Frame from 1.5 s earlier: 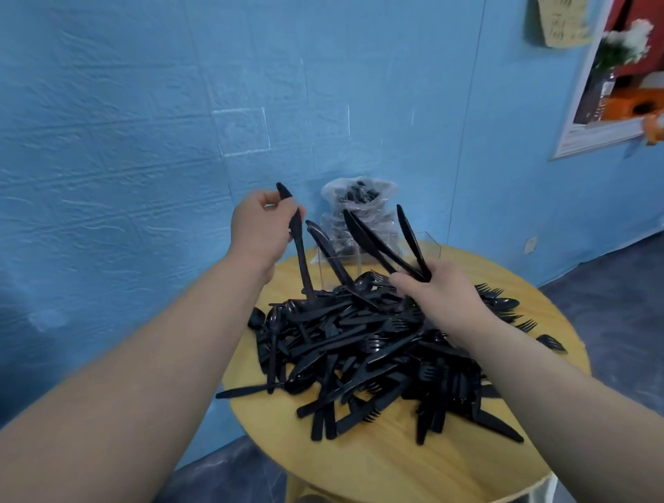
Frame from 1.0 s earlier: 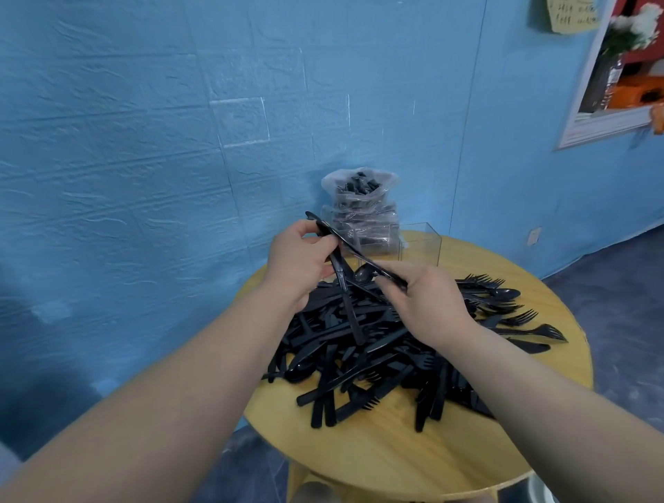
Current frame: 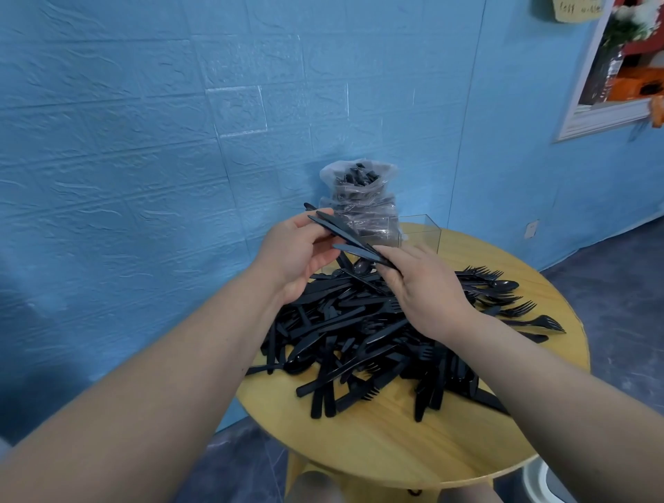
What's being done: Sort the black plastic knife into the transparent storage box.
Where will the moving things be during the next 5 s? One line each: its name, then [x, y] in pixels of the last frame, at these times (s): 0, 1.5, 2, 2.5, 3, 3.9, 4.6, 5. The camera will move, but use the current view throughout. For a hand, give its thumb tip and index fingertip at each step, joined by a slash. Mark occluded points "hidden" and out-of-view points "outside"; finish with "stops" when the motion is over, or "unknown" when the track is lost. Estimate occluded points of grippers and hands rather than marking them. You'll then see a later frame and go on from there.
black plastic knife: [343, 259] [339, 247] [308, 207] [331, 238] hidden hidden hidden hidden
first bunch of black plastic knives: [351, 241] [343, 236] [308, 207] [331, 238] [325, 234] stops
second bunch of black plastic knives: hidden hidden hidden hidden hidden [342, 269] [353, 252] [365, 250]
left hand: [336, 225]/[342, 213] [335, 228]/[336, 221] [283, 182]/[285, 176] [316, 220]/[318, 211] [333, 284]/[331, 274] [326, 271]/[329, 268] [318, 254]/[320, 243] [310, 249]/[305, 241]
right hand: [377, 263]/[369, 243] [345, 261]/[351, 240] [357, 248]/[353, 229] [361, 249]/[351, 230] [362, 269]/[361, 263] [371, 258]/[362, 242] [379, 262]/[369, 263] [395, 261]/[385, 265]

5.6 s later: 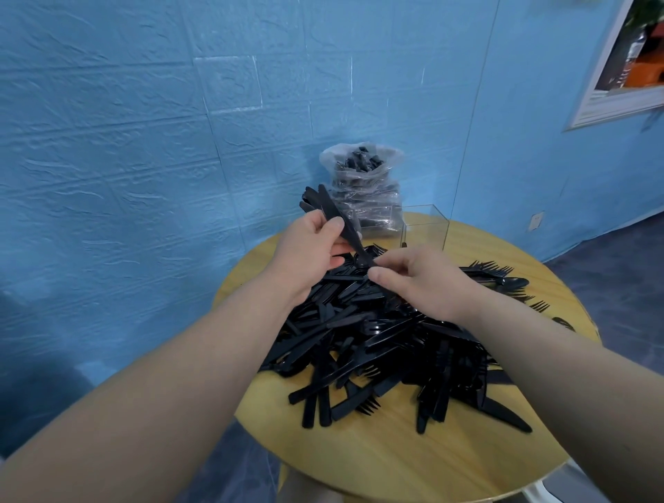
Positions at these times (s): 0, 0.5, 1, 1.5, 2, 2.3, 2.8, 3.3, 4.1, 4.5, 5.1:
second bunch of black plastic knives: [343, 225] [340, 287] [329, 269] [285, 306] [293, 313] [300, 310] [281, 281] [346, 256] [361, 255] [347, 259] [346, 236]
left hand: [341, 220]/[352, 226] [352, 261]/[361, 268] [336, 269]/[340, 287] [311, 342]/[292, 330] [314, 341]/[301, 330] [305, 325]/[299, 328] [277, 289]/[276, 293] [322, 271]/[324, 272] [327, 263]/[335, 269] [335, 247]/[336, 255] [326, 249]/[346, 268]
right hand: [370, 269]/[363, 278] [378, 240]/[368, 233] [378, 256]/[380, 250] [337, 309]/[331, 293] [351, 301]/[349, 288] [383, 279]/[378, 282] [402, 273]/[395, 277] [373, 241]/[367, 248] [404, 227]/[423, 218] [363, 260]/[365, 265] [371, 227]/[359, 249]

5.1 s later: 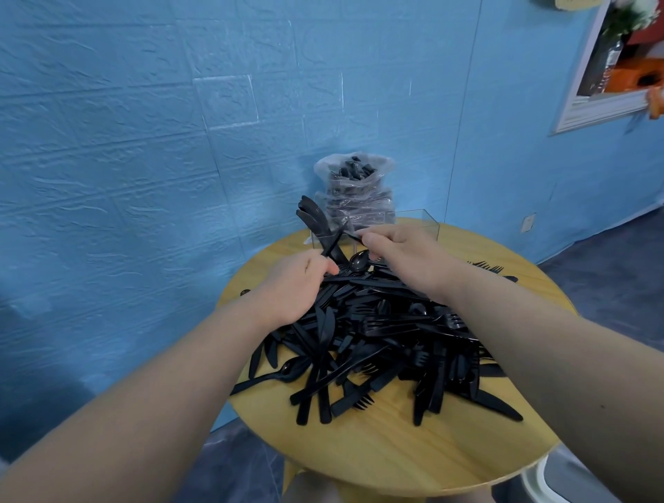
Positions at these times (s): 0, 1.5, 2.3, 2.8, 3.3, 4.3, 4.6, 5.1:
second bunch of black plastic knives: [340, 241] [353, 260] [360, 216] [333, 228] [321, 233] stops
left hand: [322, 253]/[341, 271] [337, 273]/[319, 287] [330, 236]/[337, 226] [303, 242]/[317, 224] [308, 262]/[312, 245] [280, 353]/[284, 342] [281, 348]/[286, 332] [315, 365]/[301, 361]
right hand: [363, 231]/[353, 252] [370, 227]/[374, 238] [369, 194]/[369, 202] [319, 219]/[330, 212] [335, 245]/[331, 231] [325, 335]/[313, 333] [328, 333]/[315, 326] [338, 315]/[327, 303]

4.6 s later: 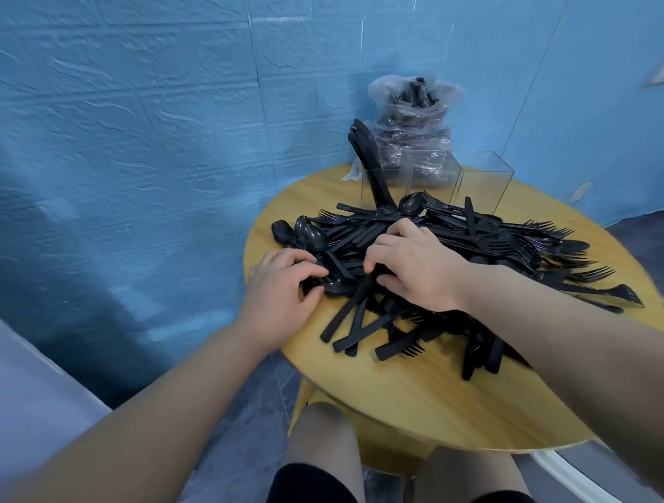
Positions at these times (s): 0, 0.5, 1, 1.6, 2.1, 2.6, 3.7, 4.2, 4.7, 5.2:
third bunch of black plastic knives: hidden [360, 286] [368, 282] [359, 267] [378, 282] [381, 266] [326, 264] [338, 254] [335, 249] [340, 254]
left hand: [321, 285]/[326, 269] [361, 306]/[343, 300] [385, 294]/[355, 301] [351, 280]/[344, 287] [375, 312]/[348, 322] [369, 286]/[353, 307] [331, 295]/[326, 309] [340, 274]/[341, 290] [338, 268]/[342, 283] [345, 277]/[348, 292]
right hand: [374, 276]/[360, 266] [389, 257]/[377, 243] [450, 268]/[438, 264] [443, 268]/[449, 261] [463, 264]/[464, 267] [472, 312]/[468, 296] [446, 300]/[445, 285] [428, 292]/[431, 275] [432, 288]/[433, 300] [414, 284]/[418, 287]

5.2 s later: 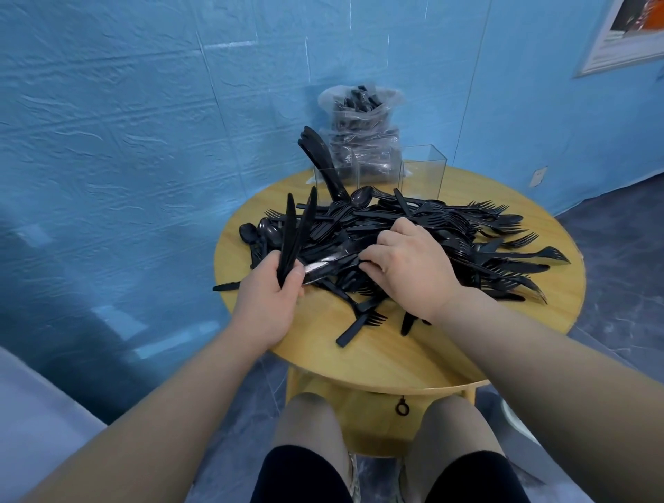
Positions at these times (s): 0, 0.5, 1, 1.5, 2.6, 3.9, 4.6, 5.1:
third bunch of black plastic knives: [292, 241] [281, 247] [278, 267] [289, 267] [268, 251] [225, 217] [256, 221] [269, 224]
left hand: [298, 261]/[302, 273] [289, 272]/[293, 279] [285, 292]/[286, 297] [291, 291]/[290, 294] [274, 277]/[276, 282] [246, 246]/[249, 252] [273, 247]/[274, 263] [280, 251]/[287, 264]
right hand: [361, 262]/[366, 264] [363, 349]/[364, 330] [321, 366]/[322, 326] [382, 320]/[392, 316] [356, 302]/[361, 307] [356, 272]/[357, 263] [379, 262]/[375, 252] [387, 253]/[389, 247]

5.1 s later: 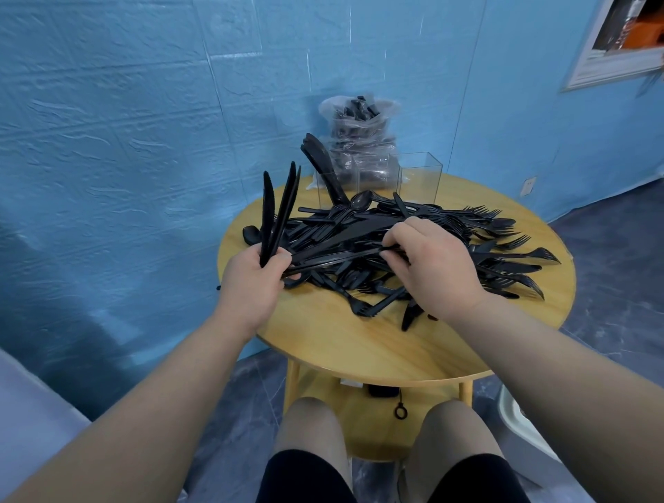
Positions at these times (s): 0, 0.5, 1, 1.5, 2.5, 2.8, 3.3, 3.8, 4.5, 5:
third bunch of black plastic knives: [275, 223] [286, 227] [322, 243] [344, 237] [359, 241] [359, 231] [374, 193] [359, 109] [327, 170] [327, 170]
left hand: [285, 249]/[292, 262] [292, 257]/[282, 277] [302, 241]/[296, 283] [328, 248]/[319, 293] [337, 239]/[344, 276] [321, 233]/[334, 258] [340, 193]/[353, 209] [311, 186]/[317, 165] [311, 185]/[316, 162] [394, 264]/[391, 255]
right hand: [388, 251]/[391, 245] [387, 252]/[391, 246] [388, 234]/[370, 224] [380, 212]/[375, 182] [367, 206]/[377, 210] [383, 195]/[398, 179] [386, 165]/[385, 176] [351, 88]/[365, 92] [329, 162]/[336, 140] [481, 252]/[475, 243]

